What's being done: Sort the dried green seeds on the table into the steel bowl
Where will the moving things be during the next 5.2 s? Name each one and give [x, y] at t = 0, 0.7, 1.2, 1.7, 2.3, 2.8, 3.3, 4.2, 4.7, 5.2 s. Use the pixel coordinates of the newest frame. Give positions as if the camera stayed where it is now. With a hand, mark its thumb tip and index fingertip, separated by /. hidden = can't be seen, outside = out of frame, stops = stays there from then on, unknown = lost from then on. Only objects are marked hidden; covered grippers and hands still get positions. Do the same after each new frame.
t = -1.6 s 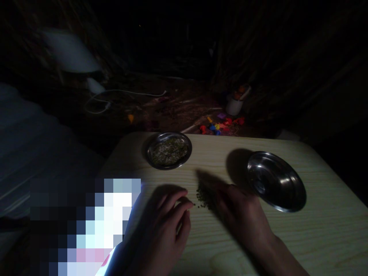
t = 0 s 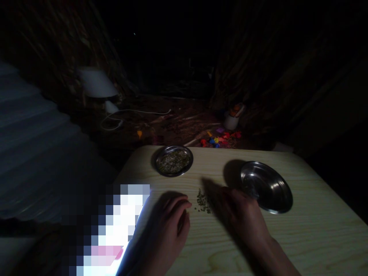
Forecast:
left hand: [183, 214]/[192, 208] [185, 213]/[193, 204] [191, 206]/[197, 201] [194, 197]/[198, 199] [193, 198]/[197, 199] [193, 198]/[197, 201] [194, 198]/[198, 200] [196, 202]/[201, 202] [206, 210]/[209, 200] [207, 211]/[210, 204]

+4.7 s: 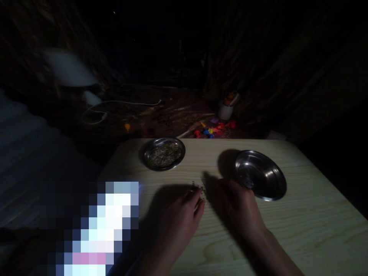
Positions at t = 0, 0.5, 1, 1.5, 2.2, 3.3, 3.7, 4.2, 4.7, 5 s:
clear plastic triangle ruler: [212, 193] [210, 193] [211, 195] [210, 198] [207, 199] [203, 195] [201, 193] [201, 190] [201, 191] [202, 193]
left hand: [200, 202]/[204, 192] [201, 203]/[205, 196] [202, 201]/[205, 195] [202, 201]/[205, 195] [202, 201]/[205, 194] [191, 195]/[194, 191] [198, 197]/[199, 202] [202, 202]/[203, 206] [202, 202]/[204, 206] [198, 199]/[200, 204]
right hand: [223, 190]/[216, 186] [221, 187]/[214, 183] [219, 188]/[212, 181] [219, 190]/[213, 188] [215, 192]/[217, 197] [215, 191]/[217, 197] [216, 191]/[218, 194] [215, 189]/[217, 194] [214, 190]/[216, 195] [217, 189]/[218, 194]

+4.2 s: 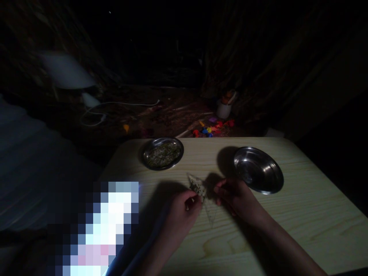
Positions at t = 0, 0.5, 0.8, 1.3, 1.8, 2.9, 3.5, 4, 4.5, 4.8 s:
clear plastic triangle ruler: [200, 188] [199, 188] [201, 191] [205, 192] [214, 170] hidden [207, 187] [207, 186] [200, 187] [200, 187]
small pile of dried green seeds: [197, 189] [197, 189] [198, 192] [197, 192] [197, 193] [192, 193] [193, 198] stops
left hand: [200, 199]/[202, 203] [200, 199]/[203, 204] [196, 196]/[199, 201] [194, 194]/[196, 199] [185, 212]/[186, 216] [168, 202]/[172, 192] [183, 206]/[189, 190] [181, 203]/[185, 207] [179, 207]/[184, 205] [169, 225]/[172, 220]
right hand: [213, 187]/[215, 191] [212, 187]/[215, 192] [215, 187]/[217, 191] [220, 188]/[216, 186] [221, 172]/[220, 173] [199, 203]/[190, 200] [219, 184]/[212, 181] [216, 185]/[210, 180] [210, 189]/[203, 189] [207, 186]/[201, 185]

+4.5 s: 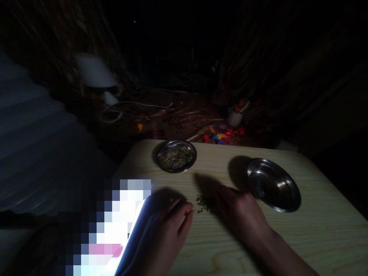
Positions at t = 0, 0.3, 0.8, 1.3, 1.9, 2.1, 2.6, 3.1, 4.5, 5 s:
clear plastic triangle ruler: [212, 195] [211, 194] [211, 192] [206, 178] [198, 191] [198, 197] [199, 192] [196, 201] [196, 202] [194, 206]
left hand: [189, 212]/[195, 211] [179, 230]/[181, 225] [178, 231]/[182, 225] [178, 231]/[181, 228] stops
right hand: [222, 197]/[215, 197] [219, 194]/[212, 193] [220, 192]/[214, 188] [220, 182]/[211, 180] [213, 199]/[199, 200] [215, 204]/[201, 206] [217, 199]/[208, 202] [209, 206]/[201, 207] [206, 206]/[199, 207] [207, 212]/[196, 211]

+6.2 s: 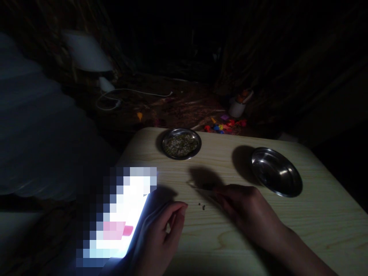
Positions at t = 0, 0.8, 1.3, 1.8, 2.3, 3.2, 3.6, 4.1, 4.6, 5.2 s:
clear plastic triangle ruler: [201, 191] [175, 201] [183, 212] [194, 216] [209, 224] [222, 214] [226, 211] [230, 208] [232, 206] [228, 211]
left hand: [182, 213]/[185, 213] [172, 200]/[172, 200] [180, 196]/[176, 204] [189, 207]/[183, 218] [202, 215]/[196, 229] [215, 207]/[212, 218] [219, 203]/[215, 214] [224, 200]/[219, 210] [227, 199]/[221, 209] [226, 200]/[221, 215]
right hand: [220, 200]/[210, 199] [236, 239]/[225, 230] [265, 233]/[256, 223] [266, 233]/[256, 224] [271, 232]/[262, 225] [281, 233]/[270, 226] [282, 230]/[271, 224] [282, 229]/[271, 224] [283, 230]/[272, 224] [275, 240]/[265, 224]

